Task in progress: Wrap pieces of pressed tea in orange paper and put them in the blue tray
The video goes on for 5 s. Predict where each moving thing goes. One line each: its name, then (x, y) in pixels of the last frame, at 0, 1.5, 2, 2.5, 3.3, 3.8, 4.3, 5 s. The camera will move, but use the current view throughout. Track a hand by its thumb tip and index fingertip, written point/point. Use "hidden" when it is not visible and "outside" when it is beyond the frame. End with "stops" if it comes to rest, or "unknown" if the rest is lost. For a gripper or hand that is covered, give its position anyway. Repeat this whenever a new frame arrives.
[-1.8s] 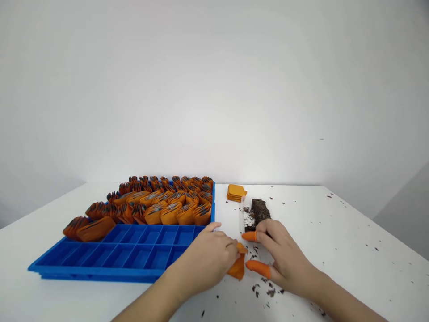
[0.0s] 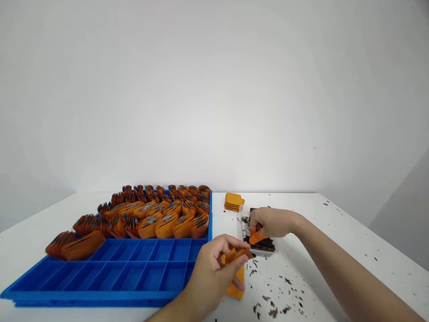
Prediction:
orange paper pouch: (237, 257) (232, 251) (227, 247) (228, 244) (229, 244) (236, 250) (237, 249) (114, 240)
left hand: (249, 254)/(232, 263) (244, 255)/(236, 243) (243, 251)/(233, 247) (241, 249)/(237, 243) (242, 242)/(240, 238) (248, 251)/(243, 238) (240, 248)/(239, 241) (123, 234)/(119, 238)
right hand: (250, 245)/(261, 241) (242, 239)/(257, 238) (237, 244)/(246, 240) (237, 240)/(242, 236) (241, 258)/(232, 232) (244, 236)/(247, 240) (247, 232)/(255, 240) (264, 225)/(258, 218)

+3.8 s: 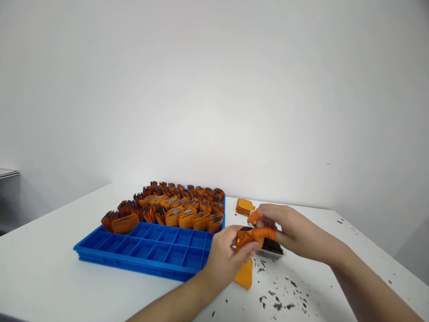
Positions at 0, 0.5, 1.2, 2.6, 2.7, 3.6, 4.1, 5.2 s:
orange paper pouch: (249, 239) (250, 236) (157, 217) (130, 222) stops
orange paper pouch: (243, 274) (243, 274) (243, 274) (243, 274) (243, 274) (243, 258) (243, 247) (251, 243)
left hand: (258, 242)/(254, 233) (252, 239)/(251, 234) (160, 216)/(155, 219) (127, 220)/(129, 222) (142, 221)/(144, 223) (243, 263)/(244, 276) (243, 251)/(245, 253) (250, 249)/(250, 250)
right hand: (256, 228)/(258, 231) (259, 223)/(265, 232) (273, 220)/(268, 216) (278, 230)/(276, 227) (277, 228)/(280, 230) (278, 229)/(289, 237) (272, 254)/(276, 239) (262, 248)/(264, 236)

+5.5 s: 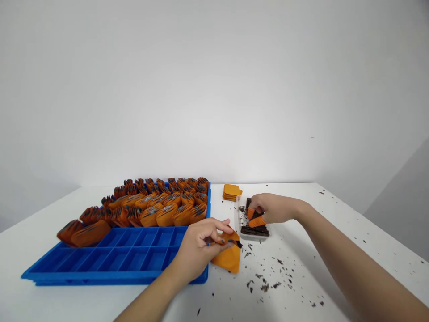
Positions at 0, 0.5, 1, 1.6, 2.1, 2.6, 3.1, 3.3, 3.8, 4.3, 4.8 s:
orange paper pouch: (228, 239) (223, 236) (225, 240) (225, 241) (221, 244) (224, 244) (220, 242) (216, 248) (207, 227) (100, 238) (105, 240)
dark pressed tea piece: hidden hidden (242, 209) (232, 226) (226, 234) hidden hidden hidden hidden hidden hidden
left hand: (231, 241)/(218, 249) (231, 237)/(220, 239) (240, 246)/(225, 234) (239, 246)/(229, 237) (233, 240)/(228, 236) (230, 247)/(230, 242) (234, 238)/(229, 242) (232, 239)/(232, 236) (214, 226)/(213, 236) (113, 230)/(96, 246) (109, 235)/(101, 245)
right hand: (252, 226)/(255, 224) (250, 222)/(260, 220) (254, 203)/(256, 205) (244, 212)/(247, 218) (238, 227)/(236, 230) (241, 238)/(244, 235) (236, 243)/(241, 239) (237, 233)/(242, 235) (235, 226)/(236, 224) (250, 219)/(252, 221) (251, 228)/(255, 229)

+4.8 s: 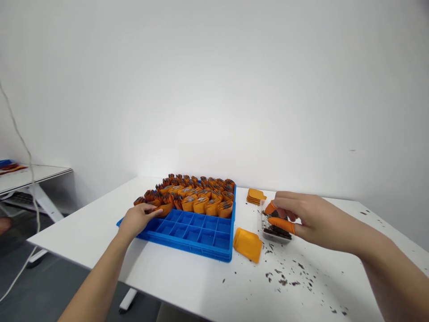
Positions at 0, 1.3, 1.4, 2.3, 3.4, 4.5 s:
orange paper pouch: (247, 244) (251, 240) (252, 237) (252, 216) (248, 224) (246, 220)
left hand: (163, 209)/(157, 215) (251, 252)/(253, 250) (251, 247)/(255, 250) (244, 214)/(250, 223) (254, 227)/(248, 227) (255, 220)/(251, 221)
right hand: (273, 217)/(276, 220) (278, 222)/(279, 221) (277, 220)/(280, 221) (261, 224)/(274, 219) (278, 229)/(287, 223) (275, 229)/(284, 222)

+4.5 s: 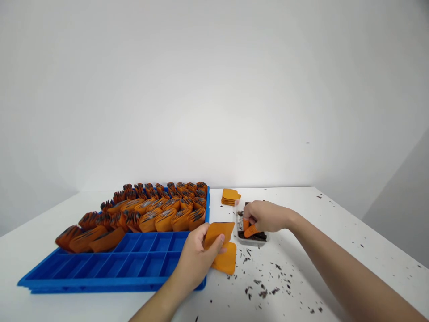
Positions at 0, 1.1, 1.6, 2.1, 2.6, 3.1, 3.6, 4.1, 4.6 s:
orange paper pouch: (219, 234) (224, 248) (219, 243) (219, 244) (217, 244) (217, 242) (217, 240) (217, 242) (213, 239)
dark pressed tea piece: hidden (253, 212) (225, 228) (221, 228) (214, 231) (220, 231) (220, 230) hidden hidden
left hand: (229, 233)/(225, 233) (232, 250)/(233, 248) (232, 242)/(226, 238) (239, 250)/(226, 234) (236, 248)/(223, 234) (236, 248)/(221, 235) (234, 246)/(221, 234) (227, 243)/(222, 235) (214, 238)/(218, 237)
right hand: (251, 234)/(259, 225) (258, 205)/(274, 207) (233, 232)/(250, 228) (227, 228)/(237, 227) (220, 229)/(233, 230) (230, 222)/(236, 225) (234, 227)/(228, 228) (230, 235)/(227, 235) (227, 228)/(229, 235)

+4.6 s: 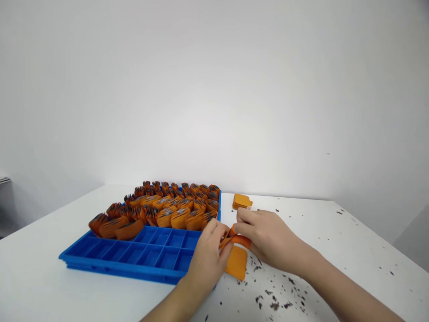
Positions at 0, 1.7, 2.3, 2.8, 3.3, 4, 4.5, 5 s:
orange paper pouch: (226, 241) (130, 230) stops
orange paper pouch: (235, 263) (235, 263) (235, 263) (238, 255) (235, 261) (242, 251) (242, 253) (247, 259)
left hand: (227, 239)/(231, 239) (133, 230)/(129, 235) (224, 285)/(231, 269) (238, 265)/(233, 269) (232, 268)/(230, 282) (239, 248)/(242, 254) (247, 255)/(251, 259) (256, 265)/(239, 271)
right hand: (241, 232)/(242, 238) (260, 255)/(264, 245) (300, 217)/(311, 227) (306, 207)/(335, 218) (273, 211)/(289, 215) (253, 259)/(254, 235) (253, 254)/(259, 258) (259, 251)/(261, 239)

